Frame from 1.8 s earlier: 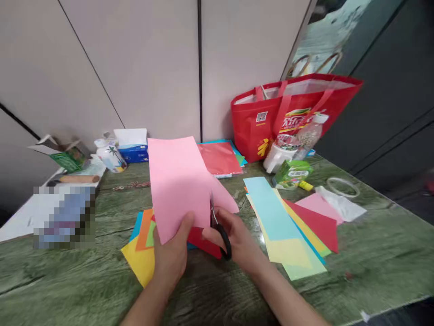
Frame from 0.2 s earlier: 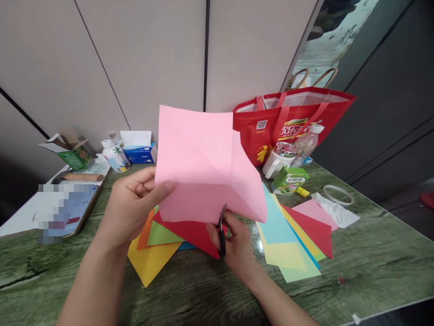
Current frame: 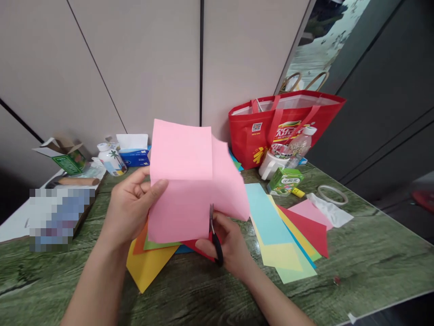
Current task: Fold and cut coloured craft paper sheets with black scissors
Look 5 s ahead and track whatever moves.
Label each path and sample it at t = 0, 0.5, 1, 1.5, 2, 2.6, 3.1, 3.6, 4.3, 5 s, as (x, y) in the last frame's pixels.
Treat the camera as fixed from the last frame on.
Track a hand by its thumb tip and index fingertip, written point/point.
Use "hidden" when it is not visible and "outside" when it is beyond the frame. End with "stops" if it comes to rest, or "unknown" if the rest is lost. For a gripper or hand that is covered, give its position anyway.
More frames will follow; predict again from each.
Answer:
pink paper sheet: (193, 181) (187, 182) (196, 191) (183, 196) stops
black scissors: (214, 235) (219, 247) (215, 229) (218, 235) (219, 235) (220, 234) (220, 234) (221, 234) (221, 234) (224, 232)
left hand: (168, 183)/(167, 174) (167, 188)/(164, 177) (170, 188)/(168, 177) (170, 191)/(172, 178) (170, 195)/(173, 180) (169, 194)/(172, 179) (169, 194)/(172, 180) (168, 195)/(171, 180) (168, 195)/(172, 181) (169, 196)/(172, 186)
right hand: (195, 245)/(198, 222) (200, 245)/(204, 224) (201, 232)/(207, 214) (196, 247)/(195, 223) (198, 250)/(199, 226) (197, 249)/(202, 227) (197, 254)/(203, 228) (197, 254)/(202, 227) (197, 252)/(202, 229) (200, 250)/(202, 226)

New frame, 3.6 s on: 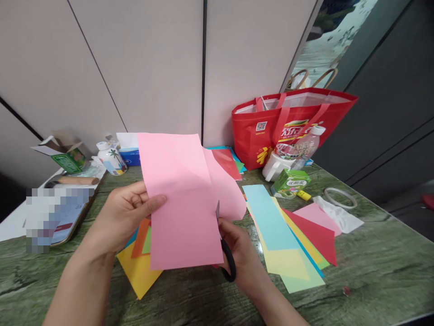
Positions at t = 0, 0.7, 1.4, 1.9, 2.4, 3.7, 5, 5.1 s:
right hand: (197, 264)/(203, 233) (197, 262)/(203, 236) (201, 261)/(203, 232) (199, 262)/(203, 234) (196, 262)/(203, 239) (196, 262)/(203, 241) (197, 255)/(203, 233) (197, 254)/(203, 233)

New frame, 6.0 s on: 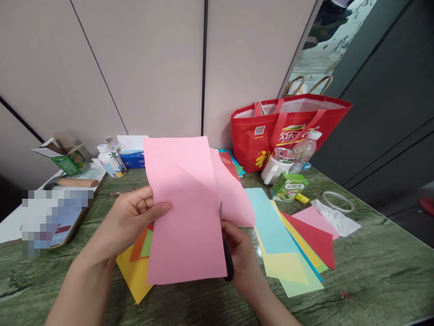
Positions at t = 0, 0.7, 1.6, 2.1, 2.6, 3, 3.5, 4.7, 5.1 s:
right hand: (197, 253)/(205, 235) (198, 255)/(206, 236) (200, 253)/(206, 235) (198, 253)/(204, 229) (199, 250)/(204, 232) (198, 250)/(205, 234) (200, 248)/(205, 234) (204, 247)/(205, 236) (204, 245)/(206, 239)

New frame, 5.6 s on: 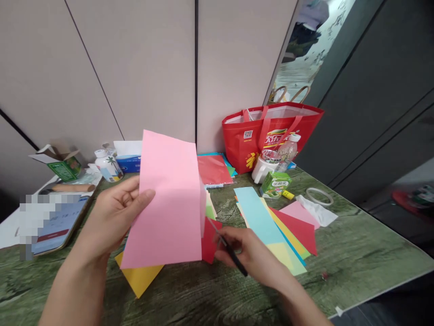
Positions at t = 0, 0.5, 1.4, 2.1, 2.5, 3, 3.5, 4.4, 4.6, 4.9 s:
pink paper sheet: (167, 201) (128, 179) (144, 191) (152, 194) (150, 194) (144, 194) (143, 195) stops
black scissors: (227, 247) (249, 220) (193, 236) stops
red paper pack in plastic sleeve: (213, 169) (213, 169) (213, 169) (213, 169) (213, 169) (193, 170) (194, 154) (198, 172) (197, 171) (196, 163)
left hand: (156, 194)/(159, 176) (117, 180)/(112, 166) (131, 195)/(128, 184) (141, 193)/(140, 184) (139, 193)/(139, 184) (133, 193)/(133, 185) (132, 193)/(132, 185) stops
right hand: (216, 254)/(216, 251) (252, 226)/(250, 216) (206, 226)/(203, 224) (253, 218)/(266, 207) (242, 197)/(245, 192) (221, 169)/(221, 170) (222, 154)/(224, 148) (209, 179)/(207, 179) (203, 180)/(202, 180) (201, 174)/(199, 170)

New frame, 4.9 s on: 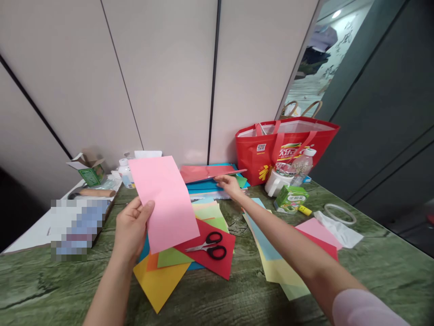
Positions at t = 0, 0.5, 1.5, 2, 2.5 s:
pink paper sheet: (166, 202) (164, 202) (133, 195) (151, 196) (160, 197)
stack of large coloured sheets: (209, 185) (215, 187) (209, 161) (246, 211) (321, 310)
left hand: (158, 201)/(156, 194) (155, 200)/(153, 192) (127, 198)/(121, 193) (147, 197)/(141, 191) (158, 201)/(150, 191)
right hand: (216, 184)/(213, 180) (215, 190)/(212, 187) (228, 151)/(229, 154) unknown

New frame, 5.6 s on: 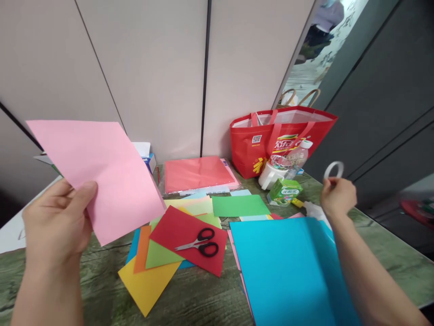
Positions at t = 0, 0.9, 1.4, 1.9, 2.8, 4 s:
pink paper sheet: (105, 174) (117, 206) (149, 231) (188, 201) (212, 199) (176, 202)
black scissors: (199, 244) (196, 245) (214, 225) (235, 203) (265, 175) (235, 212)
white tape roll: (334, 172) (190, 175) stops
left hand: (102, 184)/(95, 169) (100, 207)/(103, 200) (122, 217)/(129, 211) (162, 208)/(169, 194) (177, 201)/(183, 195) (169, 197)/(169, 192)
right hand: (325, 177)/(323, 179) (204, 251)/(199, 240) (212, 242)/(194, 229) (238, 200)/(227, 199) (244, 180)/(255, 174) (227, 221)/(219, 216)

